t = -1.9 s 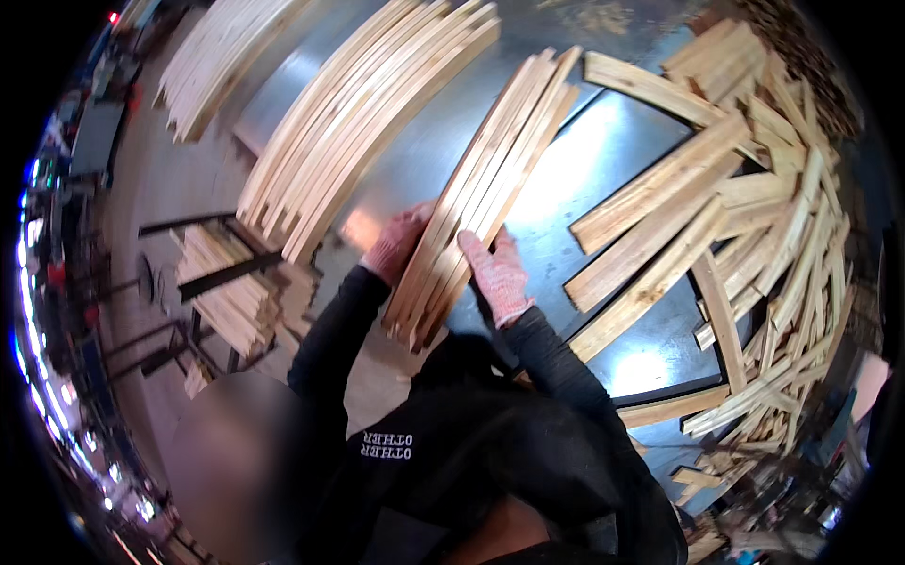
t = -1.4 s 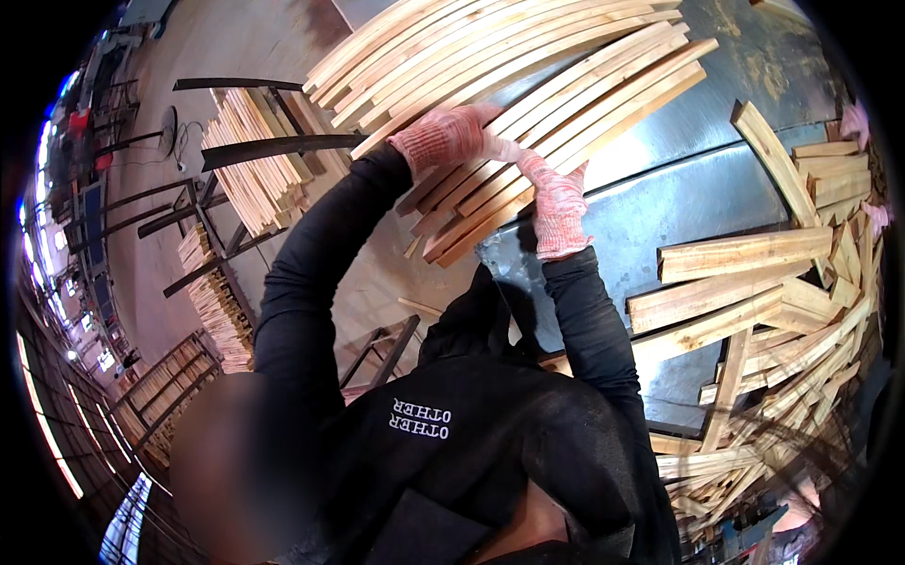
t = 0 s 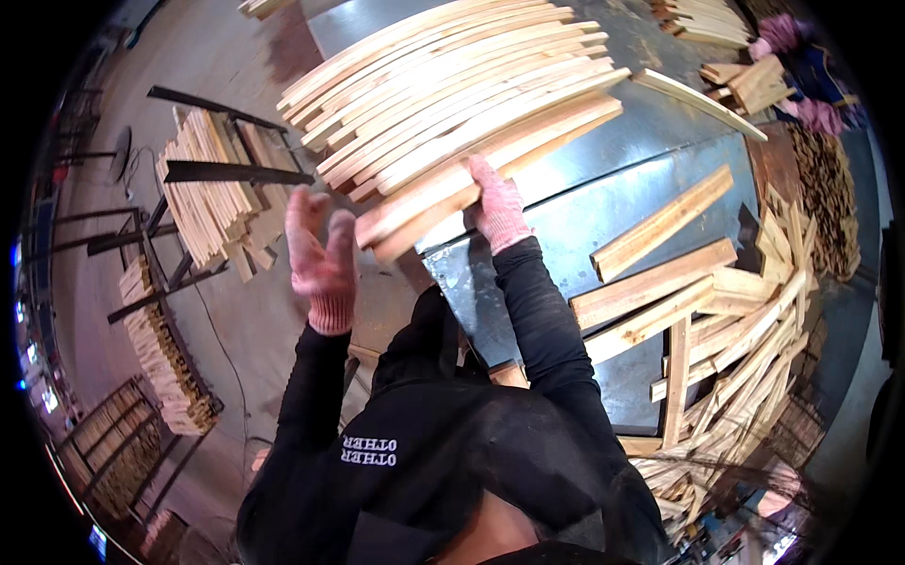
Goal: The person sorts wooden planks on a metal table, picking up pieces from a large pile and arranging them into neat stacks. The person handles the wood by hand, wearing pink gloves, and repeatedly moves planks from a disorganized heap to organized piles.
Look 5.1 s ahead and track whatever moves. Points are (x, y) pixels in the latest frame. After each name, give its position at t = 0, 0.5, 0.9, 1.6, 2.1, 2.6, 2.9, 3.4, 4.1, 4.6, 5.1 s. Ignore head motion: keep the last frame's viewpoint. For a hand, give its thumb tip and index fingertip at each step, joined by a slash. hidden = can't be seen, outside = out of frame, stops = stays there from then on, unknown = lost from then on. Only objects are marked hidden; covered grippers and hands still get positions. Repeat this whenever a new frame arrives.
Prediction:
curved wooden plank: (488, 160) (540, 206) (499, 117) (463, 73) (463, 73) (463, 73) (463, 73) hidden hidden hidden hidden
curved wooden plank: (502, 172) (563, 239) (532, 132) (551, 136) (551, 136) (551, 136) (551, 136) hidden hidden hidden hidden
curved wooden plank: (662, 223) (662, 223) (662, 223) (662, 223) (682, 222) (640, 265) (571, 133) (494, 182) (496, 121) (511, 135) hidden
curved wooden plank: hidden hidden hidden hidden hidden hidden (620, 270) (583, 180) (536, 135) (517, 145) hidden
knotty wooden plank: hidden hidden hidden (525, 413) (597, 424) (615, 281) (606, 270) (616, 256) (635, 246) (612, 254) (677, 456)
left hand: (344, 218)/(301, 192) (491, 264)/(479, 244) (386, 232)/(379, 216) (463, 136)/(447, 77) (627, 260)/(618, 209) (609, 289)/(591, 286) (494, 105)/(453, 64) (509, 241)/(500, 244) (445, 216)/(428, 179) (528, 254)/(559, 195) (626, 454)/(622, 428)
right hand: (474, 158)/(470, 161) (560, 218)/(534, 221) (473, 137)/(514, 151) (535, 432)/(549, 413) (603, 428)/(617, 411) (600, 315)/(624, 298) (592, 302)/(588, 293) (571, 287)/(617, 281) (481, 150)/(510, 162) (582, 270)/(630, 271) (618, 473)/(628, 449)

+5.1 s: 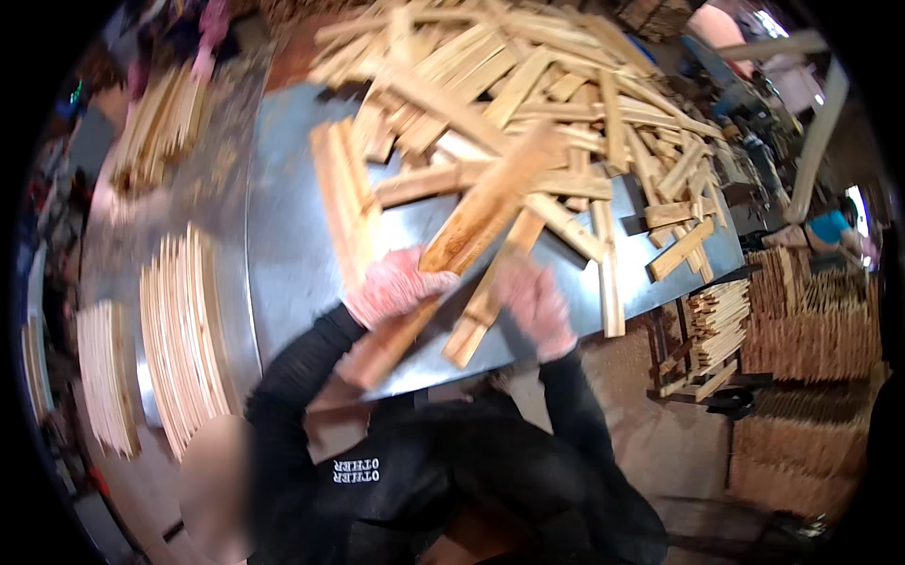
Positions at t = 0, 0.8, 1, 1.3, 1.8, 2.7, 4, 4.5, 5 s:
knotty wooden plank: (488, 201) (714, 344) (720, 342) (724, 333) hidden hidden hidden hidden hidden
bunch of wooden planks: (346, 205) (346, 205) (346, 205) (346, 205) (346, 205) (334, 237) (324, 262) (316, 291) (321, 269)
brownish wooden plank: hidden hidden hidden hidden hidden (505, 270) (503, 281) (398, 197) (376, 294)
curved wooden plank: hidden hidden hidden hidden (531, 265) (343, 233) (333, 257) (327, 290) hidden
curved wooden plank: hidden (653, 233) (653, 233) (653, 233) (659, 245) (529, 198) (353, 242) (341, 287) hidden
left hand: (456, 280)/(440, 276) (546, 256)/(518, 230) (520, 221)/(490, 220) (541, 220)/(532, 220) (556, 314)/(532, 295) (367, 289)/(333, 272) (370, 350)/(323, 332) (358, 383)/(306, 364) (376, 339)/(315, 333)
right hand: (544, 267)/(516, 252) (697, 348)/(697, 356) (703, 347)/(700, 350) (705, 345)/(705, 343) (659, 276)/(657, 244) (528, 234)/(509, 184) (523, 320)/(477, 296) (371, 139)/(364, 158) (356, 272)/(368, 264)

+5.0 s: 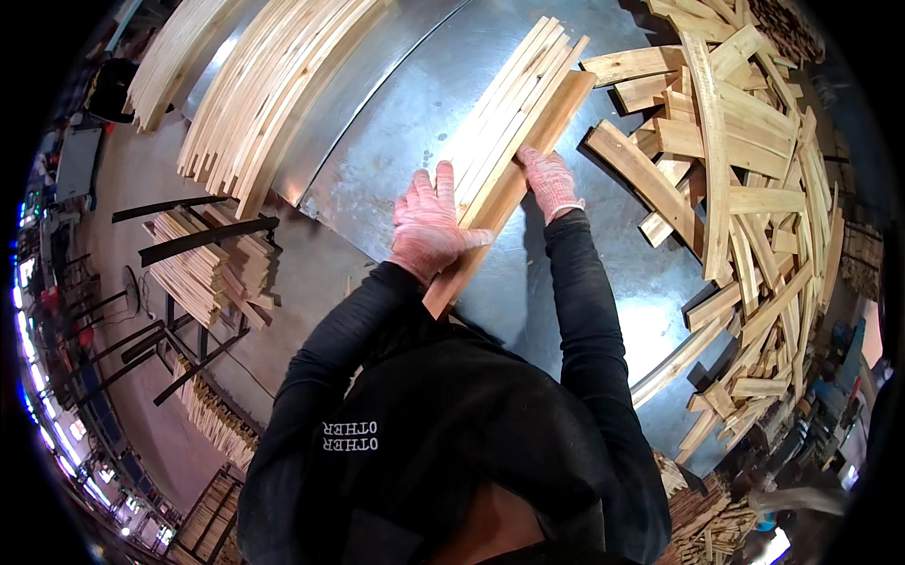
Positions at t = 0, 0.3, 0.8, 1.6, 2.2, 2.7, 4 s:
row of stacked wooden planks: (269, 85) (269, 85) (269, 85) (274, 78) (255, 67) (220, 50) (243, 47)
bunch of wooden planks: (502, 120) (489, 119) (472, 162) (339, 86) (279, 70) (240, 49) hidden
brownish wooden plank: (512, 186) (554, 190) (538, 134) (538, 134) (538, 134) (538, 134) (498, 116)
left hand: (474, 223)/(431, 159) (457, 215)/(420, 156) (402, 215)/(438, 207) (221, 110)/(197, 108) (177, 105)/(172, 116) (251, 115)/(235, 88) (490, 222)/(502, 221)
right hand: (519, 152)/(531, 155) (578, 129)/(572, 138) (489, 211)/(495, 184) (335, 131)/(401, 106) (273, 120)/(336, 90) (400, 83)/(437, 56) (642, 241)/(667, 212)

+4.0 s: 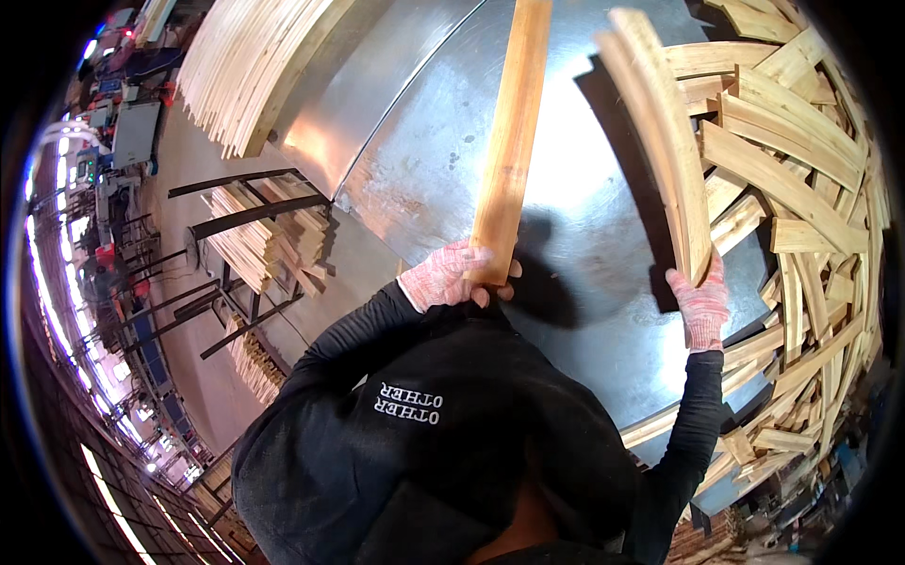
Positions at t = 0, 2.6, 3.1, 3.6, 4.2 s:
brownish wooden plank: (512, 134) (523, 108) (514, 160) (492, 166) (492, 166)
pair of wooden planks: (662, 148) (531, 95) hidden hidden hidden
curved wooden plank: hidden (715, 225) (649, 333) (640, 146) (443, 89)
left hand: (491, 247)/(514, 242) (523, 128)/(519, 92) (537, 174)/(527, 142) (599, 218)/(595, 205) (424, 158)/(412, 147)
right hand: (673, 275)/(708, 245) (692, 298)/(732, 278) (667, 332)/(670, 309) (702, 389)/(722, 405) (741, 274)/(766, 232)

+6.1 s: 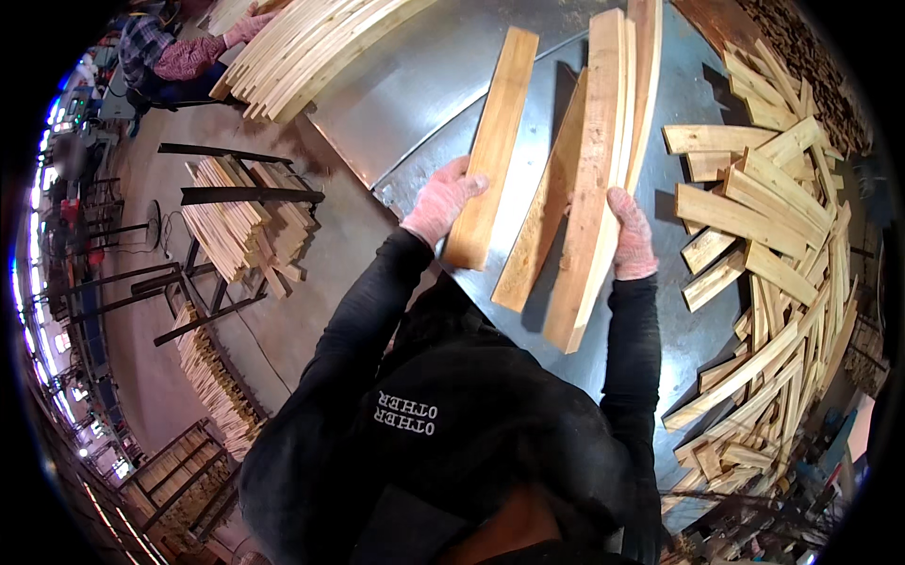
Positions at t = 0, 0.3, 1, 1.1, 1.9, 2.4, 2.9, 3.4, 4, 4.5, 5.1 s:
curved wooden plank: (492, 148) (489, 131) (592, 93) (577, 76) (515, 120) (526, 122) (453, 81) (396, 48) (391, 39) hidden hidden
bunch of wooden planks: (601, 177) (578, 169) (618, 100) (604, 99) (571, 142) (537, 128) (495, 63) (407, 54) (398, 51) hidden hidden
bunch of wooden planks: hidden hidden hidden hidden hidden hidden hidden hidden (709, 279) (741, 305) (748, 334)
bunch of wooden planks: hidden hidden hidden hidden hidden hidden hidden hidden hidden (697, 162) (685, 236)
left hand: (485, 178)/(484, 166) (463, 239)/(465, 232) (584, 158)/(591, 133) (567, 140)/(573, 133) (480, 126)/(527, 163) (489, 233)/(499, 218) (468, 204)/(432, 166) (350, 148)/(326, 112) (485, 128)/(487, 91) (634, 231)/(638, 179) (660, 322)/(653, 286)
right hand: (616, 195)/(589, 188) (592, 203)/(555, 196) (595, 120)/(596, 123) (599, 118)/(587, 120) (556, 211)/(553, 186) (482, 199)/(531, 181) (450, 128)/(486, 130) (480, 137)/(503, 121) (698, 363)/(733, 348) (707, 375)/(734, 379) (733, 361)/(736, 329)

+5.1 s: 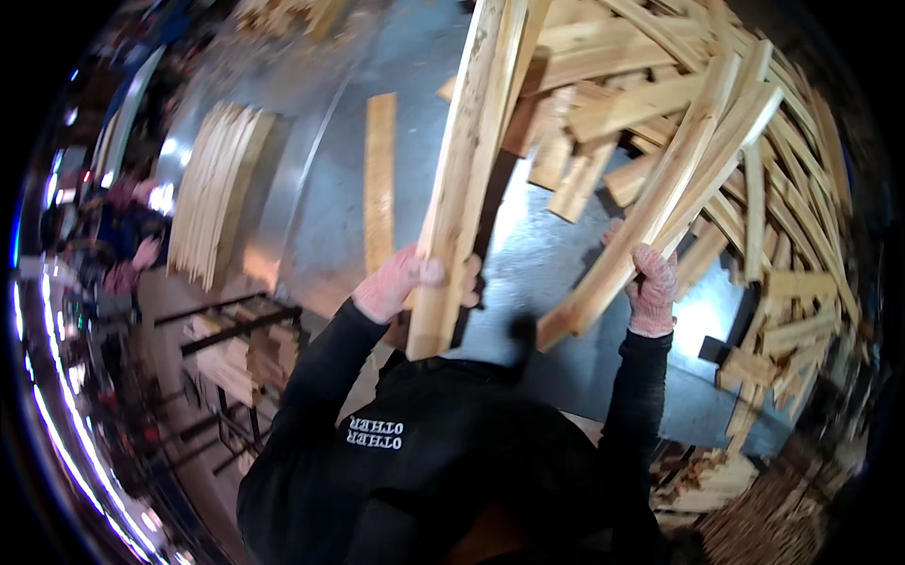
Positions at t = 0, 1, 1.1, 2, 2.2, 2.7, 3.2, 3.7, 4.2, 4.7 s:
bunch of wooden planks: (665, 205) (348, 184) (340, 186) (272, 159) (271, 164) (253, 174) stops
bunch of wooden planks: (467, 169) (330, 201) (327, 200) (269, 165) (267, 167) (236, 191) stops
knotty wooden plank: hidden hidden hidden (445, 73) (413, 88) (356, 143) (526, 65) outside (592, 9) (461, 135)
bunch of wooden planks: hidden hidden hidden hidden hidden hidden (693, 99) (659, 108) (724, 274) (662, 227)
left hand: (440, 270)/(475, 237) (337, 272)/(332, 256) (328, 271)/(316, 260) (276, 232)/(251, 220) (262, 246)/(235, 229) (364, 187)/(388, 180) (473, 157)/(451, 95) (511, 14)/outside (553, 44)/(541, 11) (447, 198)/(463, 183)
right hand: (640, 248)/(638, 211) (331, 261)/(359, 245) (332, 307)/(347, 285) (285, 260)/(287, 246) (376, 122)/(369, 86) (411, 107)/(453, 86) (713, 148)/(746, 115) (651, 207)/(700, 192) (686, 277)/(726, 307) (670, 228)/(675, 201)

